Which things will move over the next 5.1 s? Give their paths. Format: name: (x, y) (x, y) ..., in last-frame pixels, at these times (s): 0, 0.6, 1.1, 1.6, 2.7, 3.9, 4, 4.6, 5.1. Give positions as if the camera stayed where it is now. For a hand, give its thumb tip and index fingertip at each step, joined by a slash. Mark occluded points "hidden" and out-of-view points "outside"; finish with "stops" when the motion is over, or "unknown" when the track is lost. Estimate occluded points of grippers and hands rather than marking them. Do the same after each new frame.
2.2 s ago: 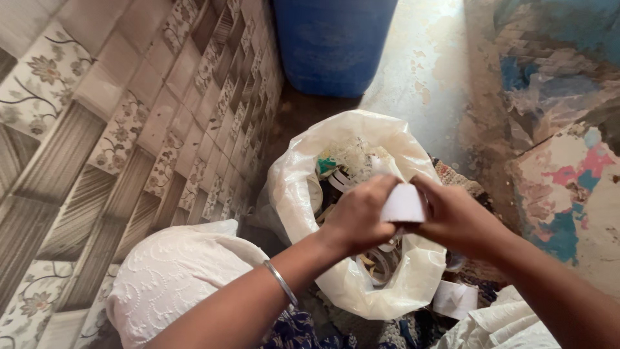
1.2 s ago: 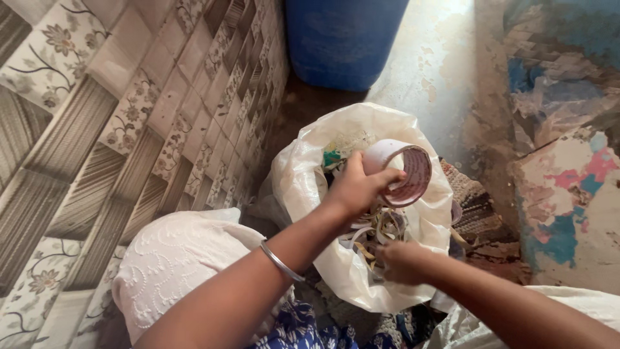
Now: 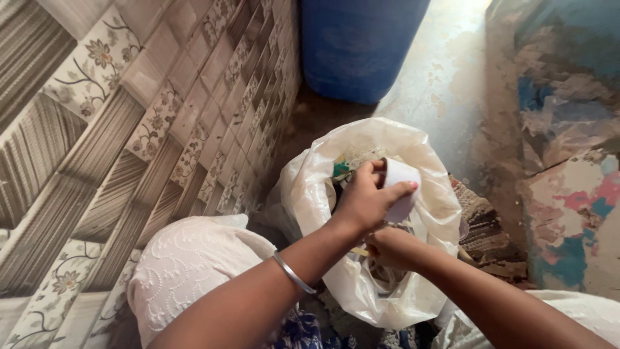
wide white cardboard tape core: (400, 188) (391, 186) (389, 187) (382, 179) (404, 205) (413, 212) (416, 212) (441, 195) (483, 213)
brown cardboard strip: (361, 251) (394, 231) (396, 230) (399, 220) (425, 185) (439, 195) (441, 196) (447, 165) (473, 188)
left hand: (412, 184)/(391, 167) (395, 186)/(380, 168) (395, 190)/(379, 170) (393, 199)/(388, 174) (413, 209)/(409, 211) (433, 207)/(421, 202) (436, 199)/(431, 190) (427, 177)/(436, 156) (371, 252)/(367, 240)
right hand: (375, 258)/(372, 252) (404, 243)/(407, 239) (406, 243)/(408, 240) (410, 225)/(408, 220) (451, 168)/(445, 162) (419, 209)/(413, 188) (427, 201)/(421, 180) (452, 181)/(436, 183) (505, 212)/(507, 192)

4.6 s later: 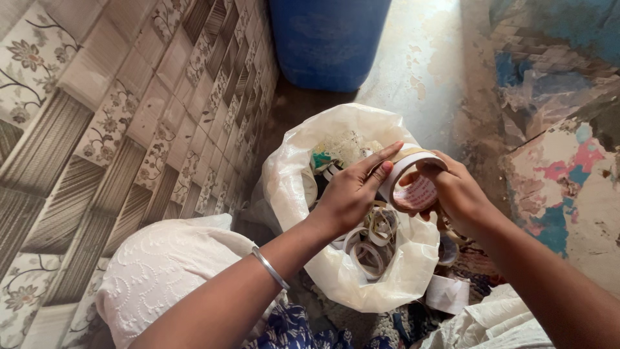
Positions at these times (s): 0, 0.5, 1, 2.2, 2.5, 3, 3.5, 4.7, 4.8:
wide white cardboard tape core: (414, 182) (463, 197) (457, 240) (443, 203) (443, 203) (443, 203) hidden hidden hidden
brown cardboard strip: (411, 151) (447, 173) (446, 210) (448, 240) stops
dented tape core with purple print inside: hidden hidden hidden hidden hidden hidden (349, 197) (370, 170) (376, 173)
left hand: (393, 166)/(403, 144) (352, 245)/(348, 233) (354, 244)/(349, 230) (335, 282)/(341, 277) (337, 287)/(340, 282) (347, 271)/(347, 269) (345, 256)/(344, 257) (365, 169)/(358, 144) (364, 167)/(369, 150)
right hand: (424, 167)/(409, 171) (482, 194)/(484, 174) (456, 238)/(469, 231) (384, 225)/(366, 213) (380, 245)/(378, 244) (372, 256)/(371, 251) (371, 188)/(365, 190) (403, 191)/(397, 183) (395, 204)/(397, 182)

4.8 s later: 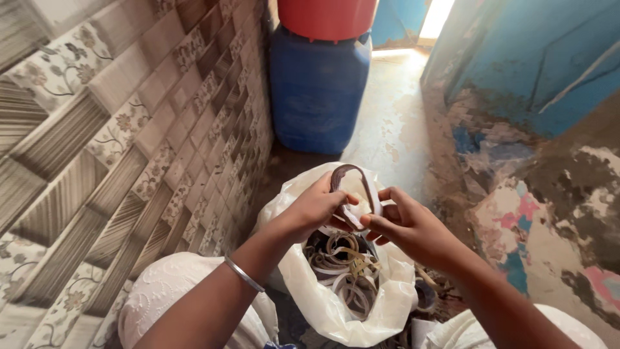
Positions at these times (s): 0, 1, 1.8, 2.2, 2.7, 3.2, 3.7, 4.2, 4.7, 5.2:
dented tape core with purple print inside: (355, 196) (357, 208) (363, 199) (365, 207) (363, 209) (356, 202) (359, 206) (350, 208) (351, 210) (349, 204)
left hand: (345, 190)/(351, 179) (352, 201)/(358, 176) (363, 196)/(352, 171) (381, 229)/(360, 169) (379, 219)/(358, 168) (338, 172)/(366, 184) (352, 173)/(377, 198) (344, 169)/(365, 184) (346, 171)/(372, 190) (336, 166)/(366, 185)
right hand: (367, 216)/(371, 203) (347, 246)/(366, 172) (355, 217)/(360, 184) (348, 238)/(364, 179) (351, 228)/(365, 186) (338, 235)/(360, 172) (345, 227)/(355, 182) (337, 247)/(350, 171) (336, 244)/(349, 172) (335, 232)/(347, 174)

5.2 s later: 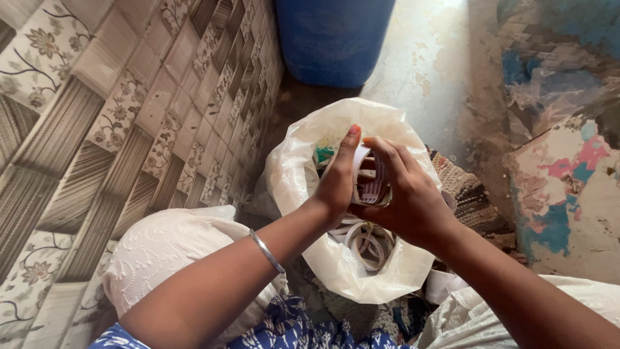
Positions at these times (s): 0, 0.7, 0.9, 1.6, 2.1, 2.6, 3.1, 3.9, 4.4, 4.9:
dented tape core with purple print inside: (369, 176) (368, 182) (367, 182) (369, 185) (364, 190) (372, 185) (367, 187) (378, 183) (390, 188) (453, 230)
left hand: (353, 128)/(390, 150) (350, 130)/(389, 152) (351, 130)/(388, 149) (351, 129)/(393, 154) (350, 133)/(388, 157) (353, 132)/(397, 158) (349, 140)/(391, 162) (362, 131)/(404, 160) (371, 142)/(403, 177) (345, 244)/(340, 226)
right hand: (350, 211)/(367, 138) (349, 224)/(363, 145) (347, 223)/(363, 146) (352, 228)/(367, 141) (348, 241)/(363, 141) (355, 231)/(371, 140) (343, 235)/(372, 144) (357, 229)/(378, 137) (366, 214)/(383, 152) (448, 255)/(465, 221)

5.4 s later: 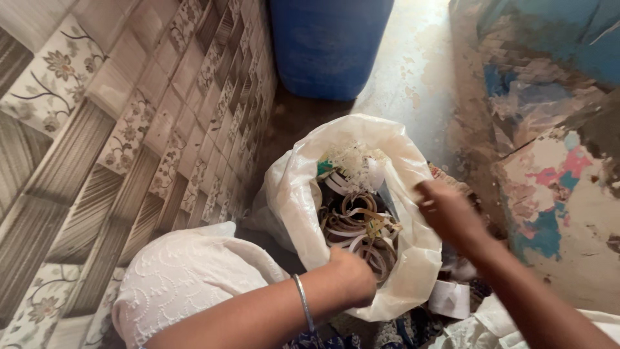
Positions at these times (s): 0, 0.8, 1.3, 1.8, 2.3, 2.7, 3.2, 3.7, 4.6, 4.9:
dented tape core with purple print inside: (466, 258) (485, 290) stops
tangle of thin cardboard rings and paper strips: hidden hidden hidden (367, 212) (408, 221) (403, 201) (401, 211) (397, 204) (414, 192) (423, 210)
torn white paper strip: hidden hidden hidden hidden hidden hidden (475, 193) (496, 211) (519, 270) (519, 270)
left hand: (359, 299)/(358, 290) (349, 324)/(357, 296) (351, 321)/(358, 299) (365, 312)/(368, 296) (407, 224)/(377, 186) (387, 207)/(385, 190) (399, 212)/(385, 198) (398, 200)/(381, 190) (393, 178)/(391, 178) (386, 163)/(387, 170)
right hand: (420, 205)/(414, 191) (369, 209)/(365, 201) (349, 244)/(341, 228) (375, 218)/(371, 205) (426, 210)/(415, 199) (420, 215)/(411, 201) (452, 184)/(440, 184) (477, 175)/(471, 188) (433, 196)/(430, 204) (440, 203)/(432, 190)

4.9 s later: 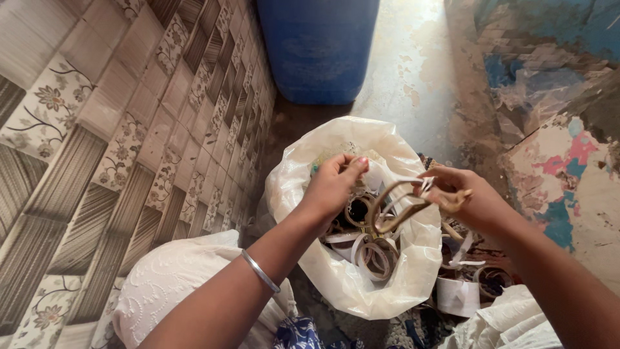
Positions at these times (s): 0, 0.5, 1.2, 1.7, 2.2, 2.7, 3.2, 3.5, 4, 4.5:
tangle of thin cardboard rings and paper strips: (407, 204) (423, 211) (414, 206) (404, 200) (401, 195) (399, 191) (406, 193) (401, 198) (392, 223) (370, 220)
left hand: (364, 160)/(368, 167) (348, 149)/(357, 158) (351, 182)/(322, 135) (384, 201)/(378, 202) (386, 193)/(382, 191) (383, 166)/(399, 195) (392, 176)/(397, 203) (397, 183)/(399, 199) (399, 188)/(406, 208) (384, 171)/(385, 192)
right hand: (421, 195)/(415, 183) (430, 204)/(426, 192) (425, 200)/(426, 184) (411, 189)/(406, 172) (406, 200)/(402, 189) (411, 191)/(407, 172) (416, 177)/(407, 170) (426, 182)/(410, 172) (411, 208)/(397, 186) (415, 179)/(420, 164)

